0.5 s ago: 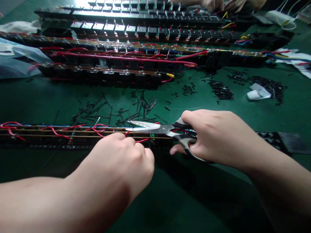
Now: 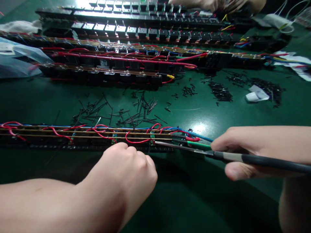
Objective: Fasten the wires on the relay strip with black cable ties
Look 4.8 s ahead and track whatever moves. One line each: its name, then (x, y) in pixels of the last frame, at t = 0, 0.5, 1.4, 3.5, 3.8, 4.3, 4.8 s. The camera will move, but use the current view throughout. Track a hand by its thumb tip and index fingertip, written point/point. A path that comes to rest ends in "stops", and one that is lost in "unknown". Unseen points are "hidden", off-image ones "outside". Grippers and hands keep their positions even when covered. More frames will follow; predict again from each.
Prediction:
scissors with black and grey handles: hidden hidden (194, 146) (174, 129) (175, 129) (174, 132) (179, 132)
black relay strip with wires: (114, 137) (114, 137) (114, 137) (114, 137) (114, 137) (138, 149) (134, 147)
left hand: (132, 166)/(136, 175) (141, 167)/(141, 174) (129, 166)/(130, 175) (130, 118)/(118, 123) (137, 122)/(133, 130) (150, 127)/(150, 137) unknown

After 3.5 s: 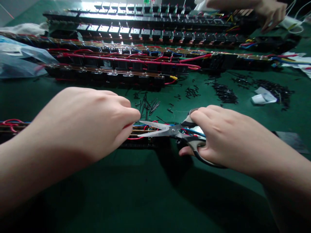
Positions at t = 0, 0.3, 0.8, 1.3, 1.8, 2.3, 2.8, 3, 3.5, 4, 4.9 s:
scissors with black and grey handles: (177, 131) (178, 131) (176, 134) (182, 134) (188, 136) (173, 134) (169, 134) (169, 135) (169, 134) (169, 134) (174, 135)
black relay strip with wires: (127, 142) (127, 142) (139, 150) (135, 148) (131, 146) (131, 147) (133, 148) (132, 149) (132, 145) (132, 144) (143, 145)
left hand: (132, 119)/(120, 123) (139, 123)/(134, 132) (152, 129)/(152, 139) unknown
right hand: (181, 145)/(192, 130) (181, 145)/(193, 130) (178, 152)/(189, 133) (187, 147)/(195, 135) (198, 142)/(205, 139) (175, 149)/(190, 136) (172, 148)/(183, 136) (175, 146)/(184, 137) (171, 148)/(184, 138) (170, 152)/(182, 137) (176, 151)/(192, 139)

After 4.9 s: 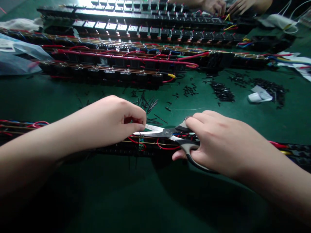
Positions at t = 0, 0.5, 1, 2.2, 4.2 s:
scissors with black and grey handles: (172, 133) (175, 136) (172, 139) (164, 135) (203, 164)
black relay strip with wires: (141, 143) (148, 144) stops
left hand: (141, 124)/(137, 134) (140, 123)/(135, 133) (137, 121)/(134, 130) (142, 121)/(139, 131) (130, 175)/(130, 181)
right hand: (174, 149)/(189, 137) (174, 154)/(196, 143) (172, 153)/(196, 150) (170, 147)/(183, 138) (200, 187)/(219, 181)

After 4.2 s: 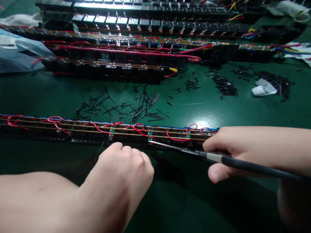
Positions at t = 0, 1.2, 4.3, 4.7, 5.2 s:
scissors with black and grey handles: (204, 155) (200, 153) (181, 157) stops
left hand: (134, 167)/(134, 172) (132, 165)/(136, 175) (116, 117)/(109, 117) (118, 110)/(112, 116) (119, 108)/(115, 116)
right hand: (201, 175)/(220, 171) (198, 173)/(217, 167) (177, 179)/(198, 165) (178, 181)/(198, 166) (176, 181)/(197, 166)

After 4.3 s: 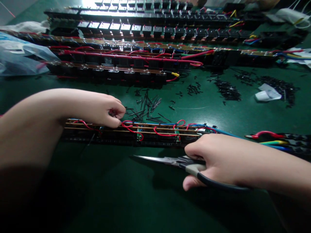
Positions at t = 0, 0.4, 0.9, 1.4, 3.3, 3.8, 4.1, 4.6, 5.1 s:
scissors with black and grey handles: (184, 164) (183, 165) (182, 165) (182, 167) (172, 131) (172, 131) stops
black relay strip with wires: (139, 135) (139, 135) (139, 135) (139, 135) (157, 138) (158, 139) (158, 139) (167, 141) (169, 142)
left hand: (117, 121)/(110, 121) (120, 115)/(113, 120) (121, 112)/(116, 120) (120, 113)/(112, 118) (140, 112)/(133, 123) (145, 115)/(135, 121) (140, 122)/(131, 128) (153, 121)/(146, 131) (150, 117)/(144, 127)
right hand: (179, 187)/(201, 173) (180, 190)/(201, 174) (179, 191)/(200, 174) (180, 193)/(201, 175) (171, 150)/(193, 139) (171, 150)/(190, 140) (171, 151)/(190, 140) (175, 147)/(191, 138) (175, 144)/(187, 137)

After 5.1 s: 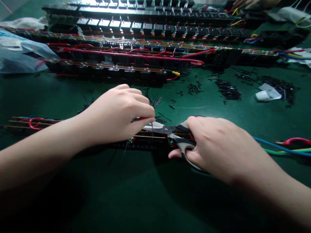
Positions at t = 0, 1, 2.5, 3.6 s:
scissors with black and grey handles: (171, 131) (170, 130) (179, 131) (175, 127)
black relay strip with wires: (170, 142) (170, 142) (180, 143) (175, 138)
left hand: (151, 116)/(145, 126) (139, 106)/(134, 110) (149, 117)/(148, 122) (148, 112)/(148, 117)
right hand: (175, 144)/(188, 137) (177, 139)/(193, 135) (178, 152)/(200, 138) (176, 137)/(192, 131)

